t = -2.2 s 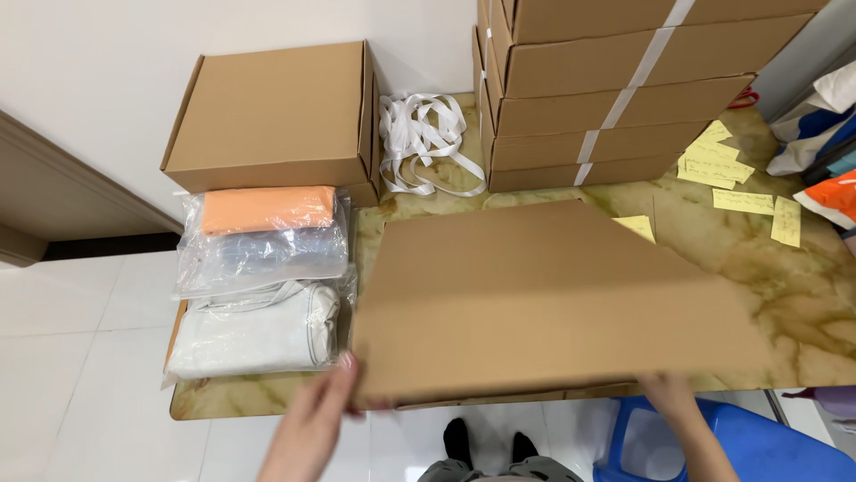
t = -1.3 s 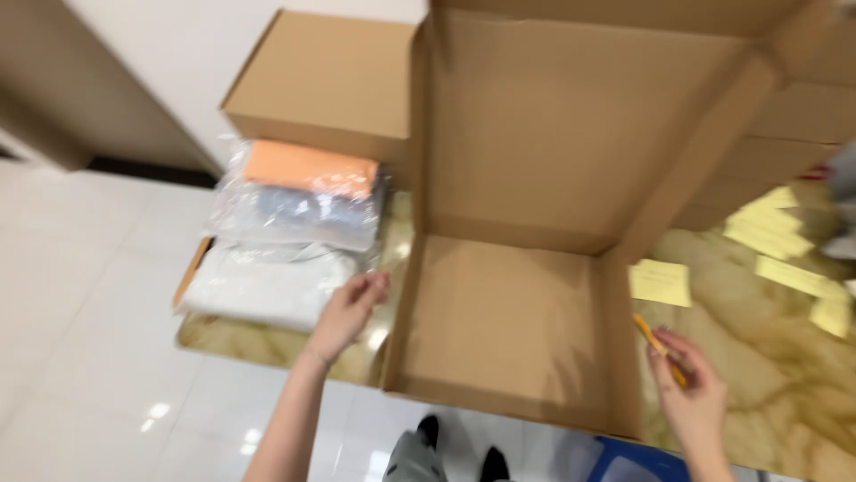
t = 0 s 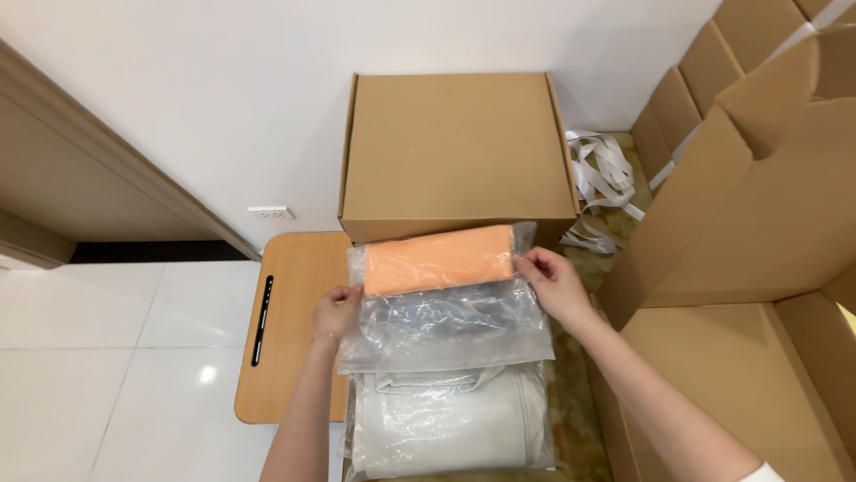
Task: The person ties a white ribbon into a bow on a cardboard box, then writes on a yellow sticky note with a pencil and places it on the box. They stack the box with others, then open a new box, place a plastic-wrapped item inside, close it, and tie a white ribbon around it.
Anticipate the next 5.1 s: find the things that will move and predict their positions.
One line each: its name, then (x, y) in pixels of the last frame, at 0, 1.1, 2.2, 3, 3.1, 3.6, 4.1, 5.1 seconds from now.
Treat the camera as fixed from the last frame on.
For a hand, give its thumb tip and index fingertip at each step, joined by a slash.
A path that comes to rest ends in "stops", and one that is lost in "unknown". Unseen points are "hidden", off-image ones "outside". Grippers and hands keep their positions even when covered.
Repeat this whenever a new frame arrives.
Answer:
brown cardboard mailer box: (729, 341) (729, 341) (729, 341) (762, 402) (755, 408) (727, 412) (706, 405) (813, 336)
orange item in clear plastic bag: (444, 292) outside outside outside hidden hidden hidden hidden
left hand: (364, 287)/(360, 294) (627, 417)/(615, 398) (674, 353)/(667, 324) (659, 439)/(625, 387) (619, 471)/(637, 440) outside outside (747, 431)/(683, 370)
right hand: (520, 261)/(518, 268) outside outside outside outside outside outside outside

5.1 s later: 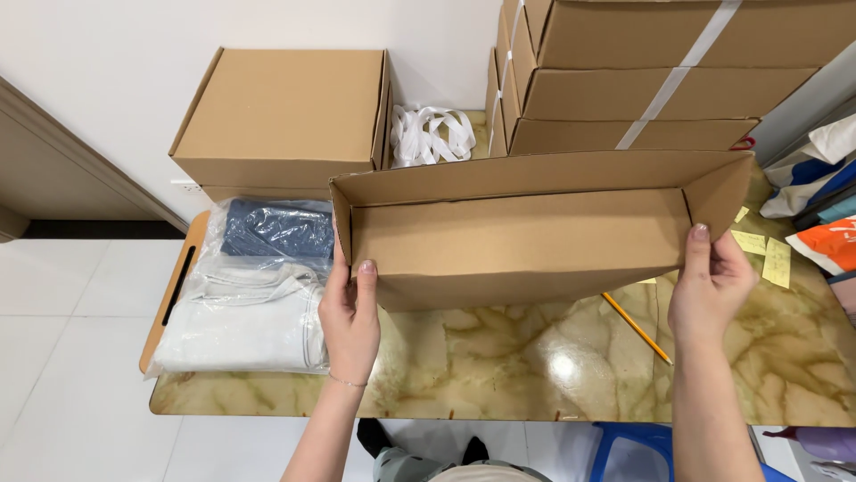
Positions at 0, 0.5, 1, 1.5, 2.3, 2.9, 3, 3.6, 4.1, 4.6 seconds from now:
brown cardboard mailer box: (522, 241) (515, 249) (511, 301) (492, 294) (496, 282) stops
long white ribbon: hidden hidden hidden hidden (436, 196) (415, 187) (446, 249) (510, 350) (533, 390) (553, 431)
tangled pile of white ribbons: (432, 137) (432, 137) (432, 137) (432, 137) (432, 137) (420, 114) (425, 129) (441, 184) stops
left hand: (365, 267)/(339, 229) (359, 252)/(370, 236) (355, 368)/(352, 331) (381, 368)/(373, 361) (390, 293)/(394, 282) (421, 230)/(403, 181) (458, 237)/(459, 231) (283, 359)/(297, 335) (376, 415)/(349, 355) (545, 411)/(553, 451)
right hand: (701, 227)/(687, 238) (700, 234)/(702, 235) (685, 361)/(680, 342) (609, 370)/(603, 366) (438, 206)/(437, 198) (421, 210)/(428, 215) (455, 262)/(467, 264) unknown

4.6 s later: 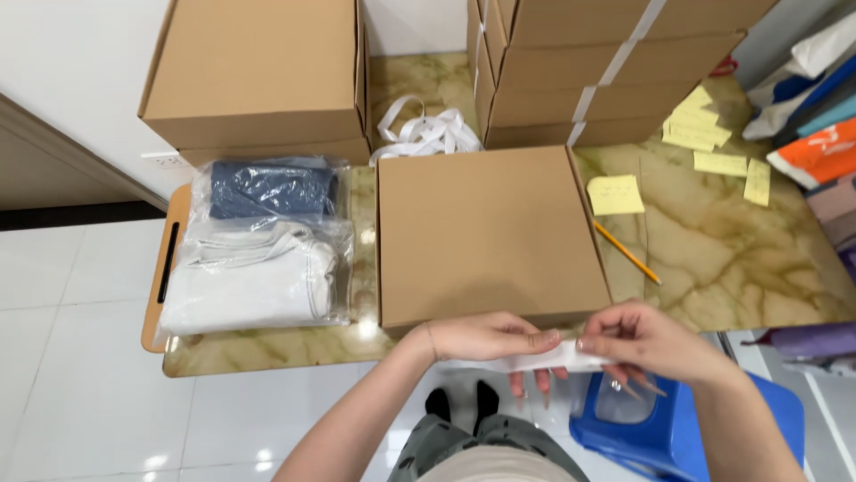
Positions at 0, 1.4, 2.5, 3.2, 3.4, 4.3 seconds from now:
brown cardboard mailer box: (488, 234) (488, 234) (490, 309) (525, 214) (492, 220) (486, 249)
long white ribbon: (562, 356) (483, 256) (492, 303) (609, 292) (603, 311) (346, 286)
left hand: (556, 335)/(564, 373) (351, 264)/(352, 267) (371, 300)/(374, 288) (345, 200)/(353, 202) (340, 221)/(369, 215) (273, 280)/(264, 287)
right hand: (579, 349)/(596, 367) (613, 248)/(615, 252) (603, 318)/(605, 318) (648, 189)/(637, 180) (621, 192)/(606, 190) (654, 249)/(654, 247)

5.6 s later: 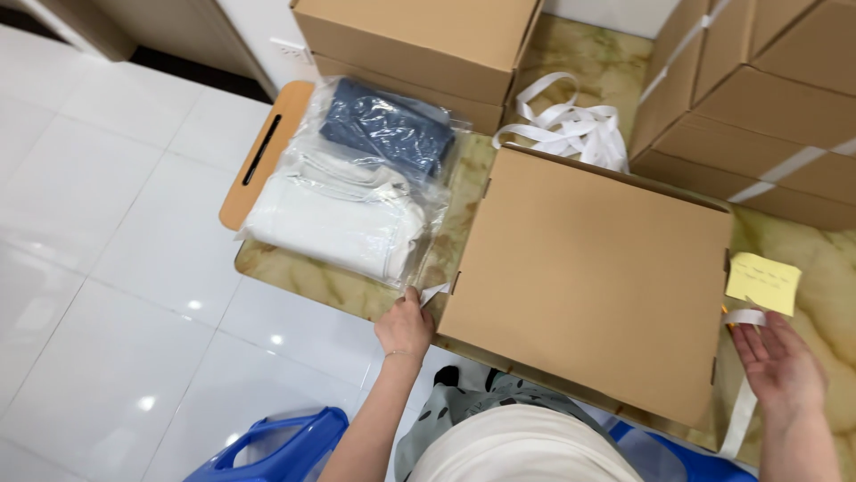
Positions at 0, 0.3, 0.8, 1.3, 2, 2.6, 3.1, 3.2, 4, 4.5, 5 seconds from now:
long white ribbon: (742, 317) (743, 304) (430, 246) (430, 220) (850, 283) (476, 212) (476, 173) (471, 139) outside hidden hidden
left hand: (420, 311)/(412, 307) (404, 317)/(390, 326) (398, 225)/(409, 230) (332, 180)/(362, 167) (476, 68)/(485, 75) (459, 242)/(444, 241) (460, 188)/(458, 181) (462, 156)/(456, 157) outside unknown
right hand: (771, 317)/(770, 313) (770, 300)/(763, 296) (731, 311)/(737, 303) (751, 337)/(764, 329) outside (764, 283)/(777, 257) (798, 250)/(807, 227) (829, 230)/(846, 206) unknown

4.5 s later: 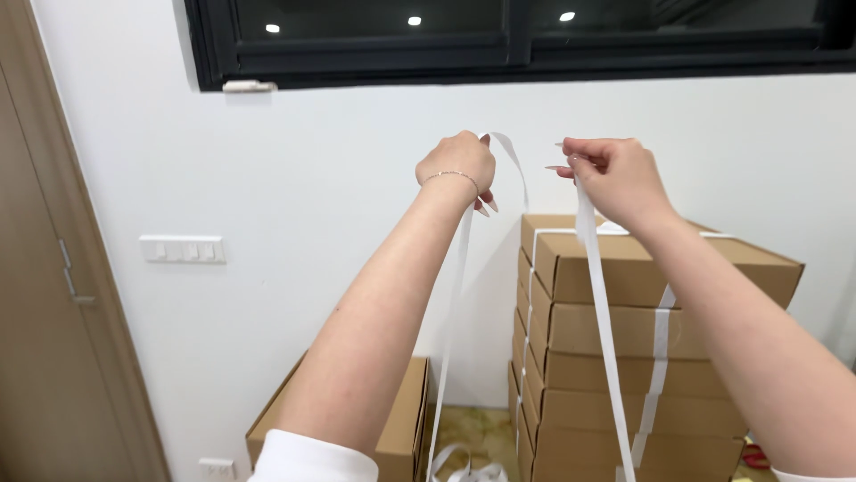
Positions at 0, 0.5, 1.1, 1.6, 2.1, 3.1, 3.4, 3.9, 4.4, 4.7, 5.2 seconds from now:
long white ribbon: (599, 301) (616, 260) (597, 258) (595, 265) (607, 280) outside outside outside outside outside outside
left hand: (485, 144)/(488, 186) (526, 50)/(535, 110) (539, 41)/(528, 84) (582, 27)/(576, 30) (572, 82)/(568, 101) outside outside outside outside outside outside
right hand: (575, 162)/(564, 142) (587, 95)/(577, 72) (571, 105)/(550, 85) (541, 98)/(578, 117) (577, 86)/(569, 82) outside outside outside outside outside outside

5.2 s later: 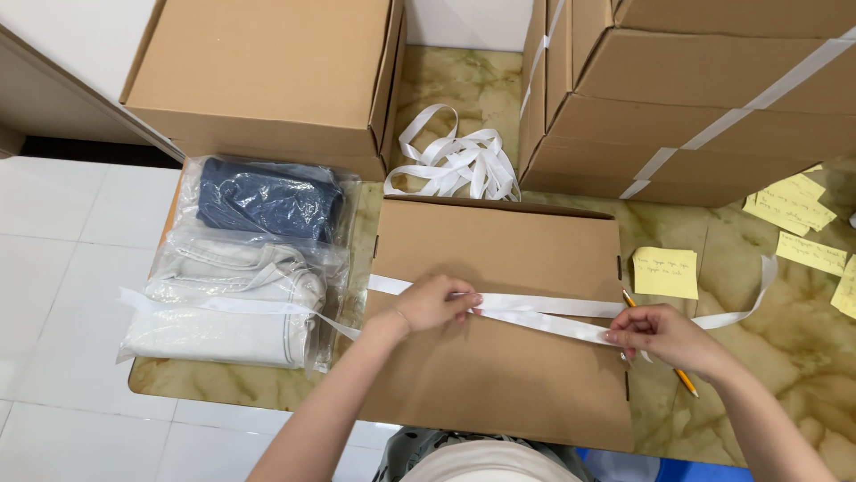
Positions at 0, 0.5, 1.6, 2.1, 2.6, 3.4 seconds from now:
brown cardboard mailer box: (498, 317) (498, 317) (498, 317) (498, 317) (498, 317) (476, 380)
long white ribbon: (502, 307) (497, 289) (496, 294) (490, 289) (491, 312) (479, 346)
left hand: (479, 301)/(475, 314) (423, 316)/(430, 338) (530, 424)/(545, 428) (484, 438)/(500, 445) (437, 460)/(450, 459) (416, 472)/(413, 449)
right hand: (608, 334)/(610, 344) (594, 246)/(599, 246) (525, 186)/(525, 183) (507, 185)/(500, 188) (519, 207)/(516, 223) (519, 279)/(488, 257)

